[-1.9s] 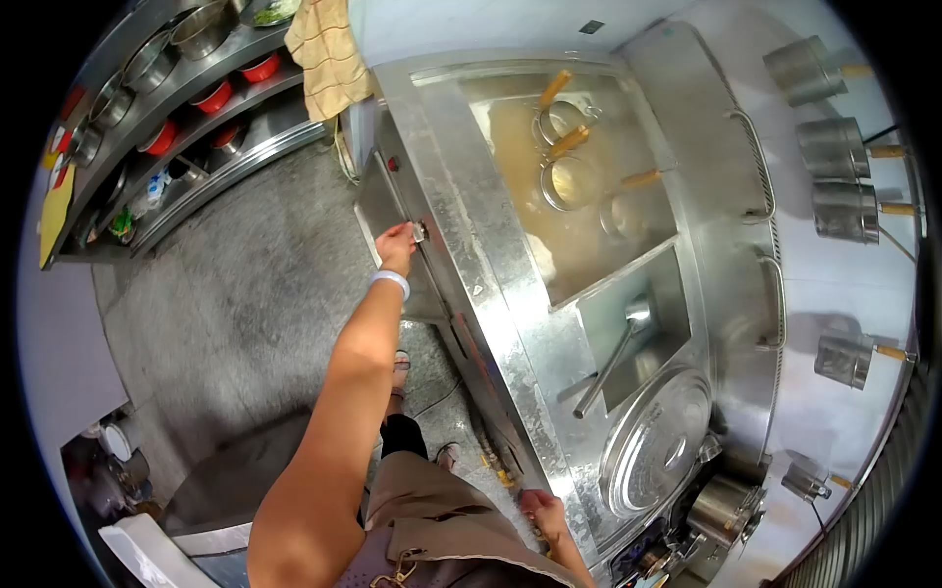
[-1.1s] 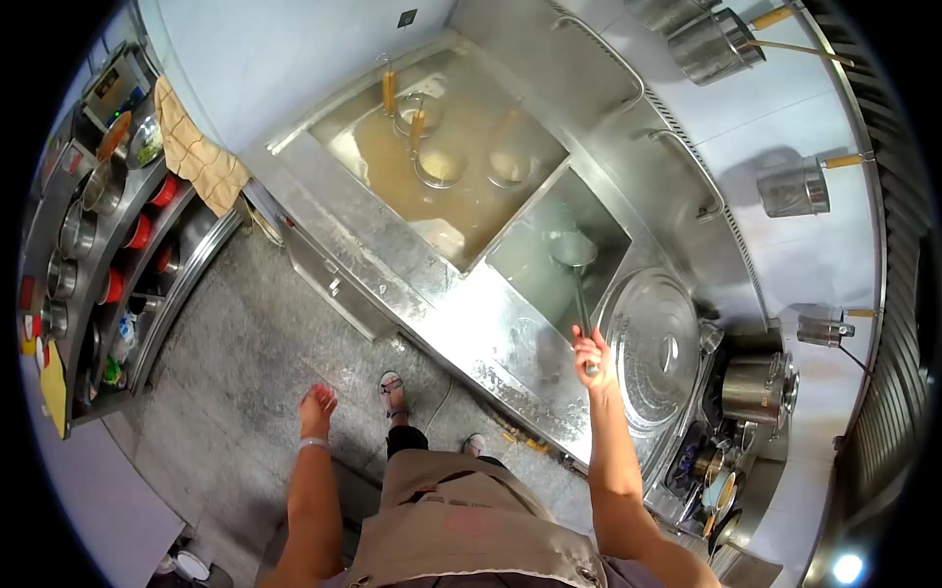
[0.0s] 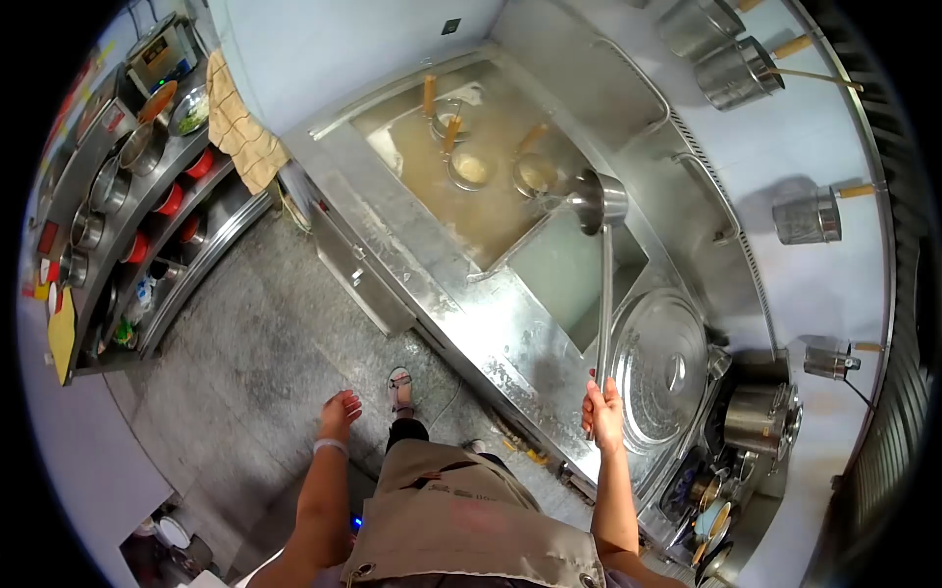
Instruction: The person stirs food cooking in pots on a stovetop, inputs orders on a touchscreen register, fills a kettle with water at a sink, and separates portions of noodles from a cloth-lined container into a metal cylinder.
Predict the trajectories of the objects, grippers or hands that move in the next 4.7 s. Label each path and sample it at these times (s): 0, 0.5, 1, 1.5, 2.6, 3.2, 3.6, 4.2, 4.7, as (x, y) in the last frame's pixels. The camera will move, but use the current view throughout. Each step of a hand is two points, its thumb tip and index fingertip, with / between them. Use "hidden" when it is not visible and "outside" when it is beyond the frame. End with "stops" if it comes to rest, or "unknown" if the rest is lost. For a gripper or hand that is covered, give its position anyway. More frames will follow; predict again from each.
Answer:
long-handled steel water dipper: (606, 265) (584, 294) (578, 295) (578, 295) (578, 295) hidden hidden hidden hidden
metal cooker control knob: (359, 253) (359, 253) (359, 253) (356, 251) (389, 409) hidden hidden hidden hidden
steel refrigerator door: hidden hidden hidden hidden (444, 554) (444, 554) (449, 558) (523, 508) (519, 490)
left hand: (343, 388)/(350, 389) (357, 381)/(365, 380) (347, 256)/(347, 256) (353, 240)/(351, 245) (476, 532)/(486, 534) (550, 576)/(548, 573) outside (514, 577)/(512, 573) (478, 565)/(476, 564)
right hand: (589, 381)/(589, 378) (571, 360)/(587, 344) (581, 421)/(579, 417) (574, 434)/(570, 430) (495, 515)/(492, 518) (504, 586)/(510, 583) outside (589, 539)/(587, 535) (594, 516)/(592, 514)

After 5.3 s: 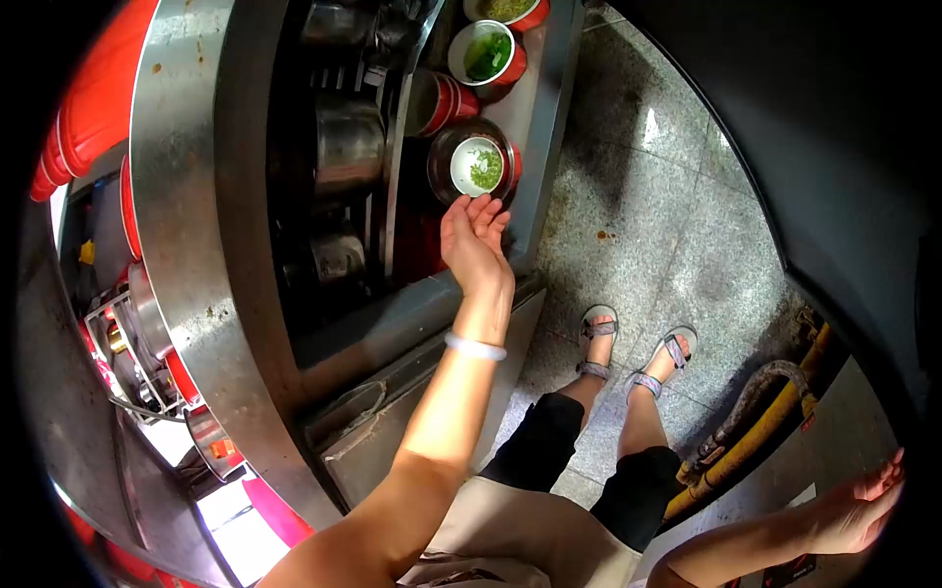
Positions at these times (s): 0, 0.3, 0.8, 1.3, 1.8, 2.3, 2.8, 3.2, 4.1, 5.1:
steel refrigerator door: (817, 176) (816, 173) (814, 163) (819, 158) (824, 145) (825, 126) (811, 98) (806, 90) (799, 67) outside
small red paper cup of chopped scallions: (477, 166) (477, 166) (474, 166) (447, 179) (464, 137) (529, 102) (512, 110) (523, 99) outside hidden
steel bowl of sliced meat: (471, 169) (471, 169) (471, 169) (471, 169) (471, 169) (471, 169) (471, 169) (471, 169) (471, 169) outside
left hand: (456, 200)/(466, 192) (481, 209)/(484, 205) (475, 184)/(482, 185) (453, 191)/(460, 193) (466, 160)/(470, 164) (524, 120)/(535, 124) (519, 120)/(534, 112) (534, 107)/(542, 110) (523, 141)/(540, 146) (371, 568)/(400, 547)

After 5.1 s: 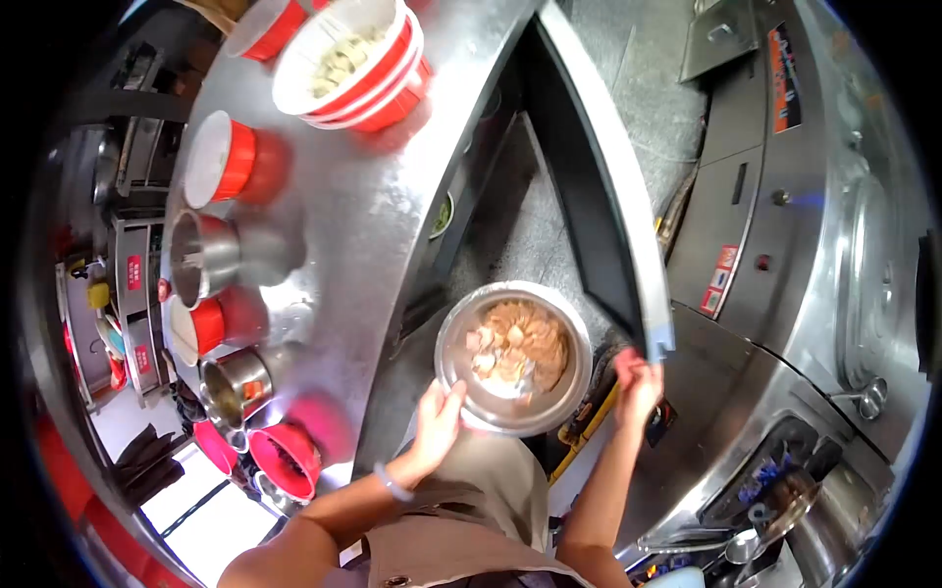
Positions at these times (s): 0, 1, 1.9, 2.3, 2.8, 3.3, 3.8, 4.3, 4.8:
steel refrigerator door: (596, 184) (443, 193) hidden hidden hidden hidden hidden hidden hidden
steel bowl of sliced meat: (514, 357) (292, 279) hidden hidden hidden hidden hidden hidden hidden
small steel ladle with dark grip: hidden hidden (810, 562) (781, 538) (795, 563) (794, 545) (805, 555) (795, 541) (801, 559)
left hand: (462, 381)/(467, 372) (385, 307)/(390, 306) (761, 109)/(755, 142) (820, 267)/(807, 286) (803, 280)/(791, 299) (811, 234)/(801, 254) (815, 228)/(807, 246) (803, 260)/(793, 278) (803, 266)/(793, 283)
right hand: (641, 359)/(642, 347) (612, 415)/(605, 401) outside (759, 555)/(759, 563) outside (769, 567)/(769, 566) outside (766, 566)/(774, 561) outside/(776, 586)

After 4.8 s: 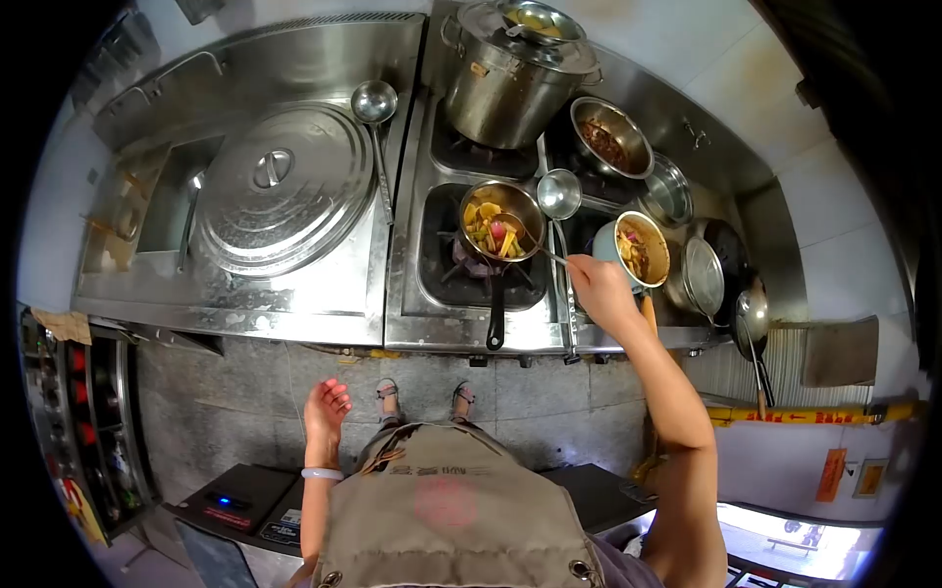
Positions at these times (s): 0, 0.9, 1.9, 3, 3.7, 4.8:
small steel ladle with dark grip: (536, 245) (532, 229) (528, 215) (543, 234) (564, 245) (538, 256)
left hand: (317, 380)/(332, 379) (342, 365)/(359, 369) (495, 336)/(503, 338) (499, 328)/(504, 333) (495, 322)/(499, 332) (491, 325)/(497, 334)
right hand: (573, 262)/(572, 260) (606, 245)/(594, 234) (586, 227)/(593, 228) (582, 275)/(579, 266) (610, 280)/(600, 266) (580, 276)/(576, 275)

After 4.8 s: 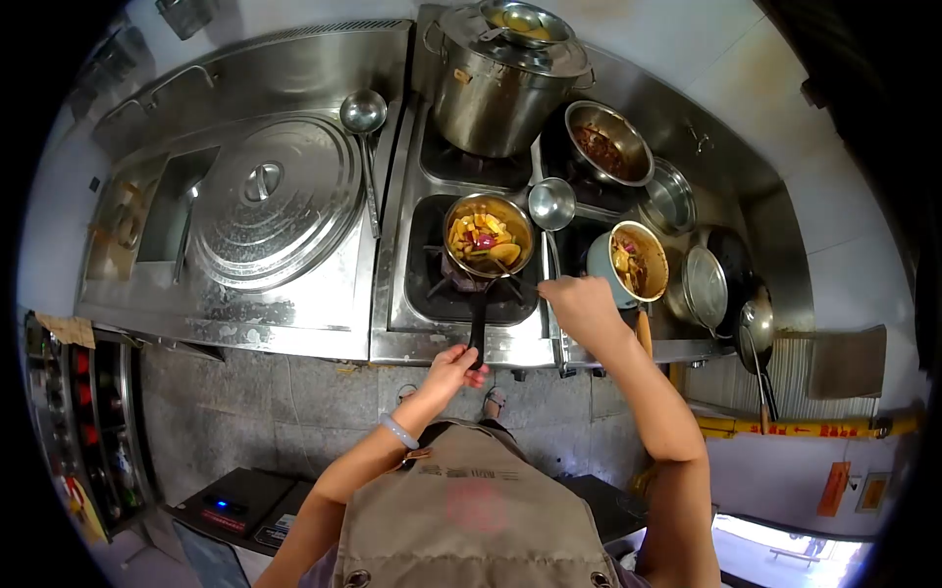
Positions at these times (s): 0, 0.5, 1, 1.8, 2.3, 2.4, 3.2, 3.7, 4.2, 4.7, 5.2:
small steel ladle with dark grip: (518, 275) (552, 267) (552, 278) (553, 295) (680, 292) (685, 295) (681, 302) (667, 280) (676, 288) (686, 300) (677, 282)
left hand: (473, 344)/(480, 352) (468, 341)/(475, 347) (459, 348)/(457, 344) (461, 397)/(463, 402) (496, 415)/(498, 417) (493, 417)/(496, 418) (411, 475)/(415, 476) (426, 454)/(428, 454) (416, 468)/(417, 469) (418, 463)/(419, 465) (420, 456)/(422, 457)
right hand: (562, 296)/(558, 295) (568, 276)/(571, 281) (581, 311)/(579, 297) (562, 310)/(565, 290) (710, 327)/(709, 320) (709, 324)/(708, 319) (703, 332)/(700, 324) (682, 310)/(678, 299) (692, 318)/(690, 318) (700, 329)/(697, 320) (689, 325)/(687, 314)

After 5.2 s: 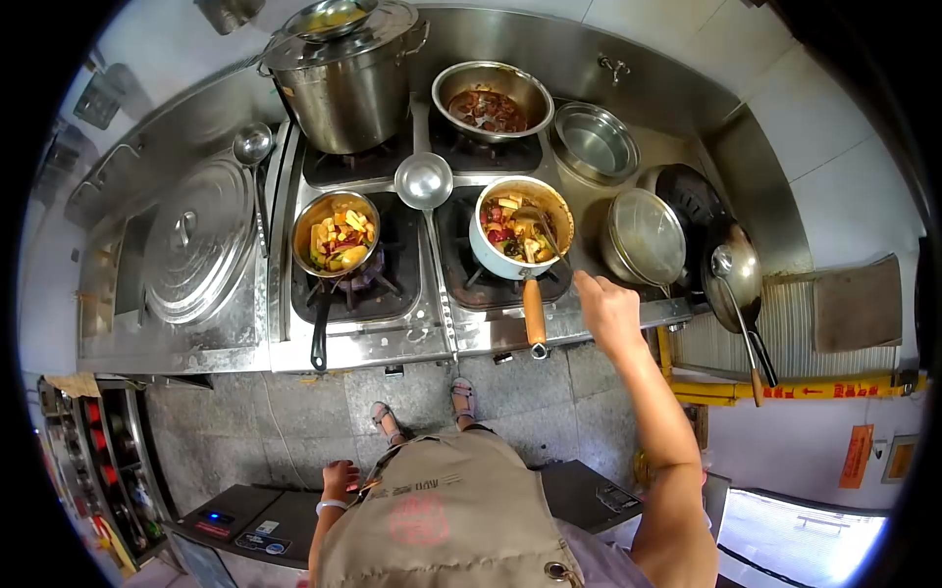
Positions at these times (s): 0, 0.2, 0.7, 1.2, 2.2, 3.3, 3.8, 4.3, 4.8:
small steel ladle with dark grip: (548, 237) (528, 257) (521, 261) hidden hidden hidden hidden hidden hidden
left hand: (346, 458)/(351, 458) (348, 462)/(353, 463) (314, 460)/(319, 461) (284, 478)/(289, 480) (170, 521)/(175, 524) outside unknown
right hand: (586, 289)/(579, 276) (560, 303)/(558, 295) (537, 319)/(567, 282) (250, 423)/(251, 424) (118, 450)/(120, 449) unknown

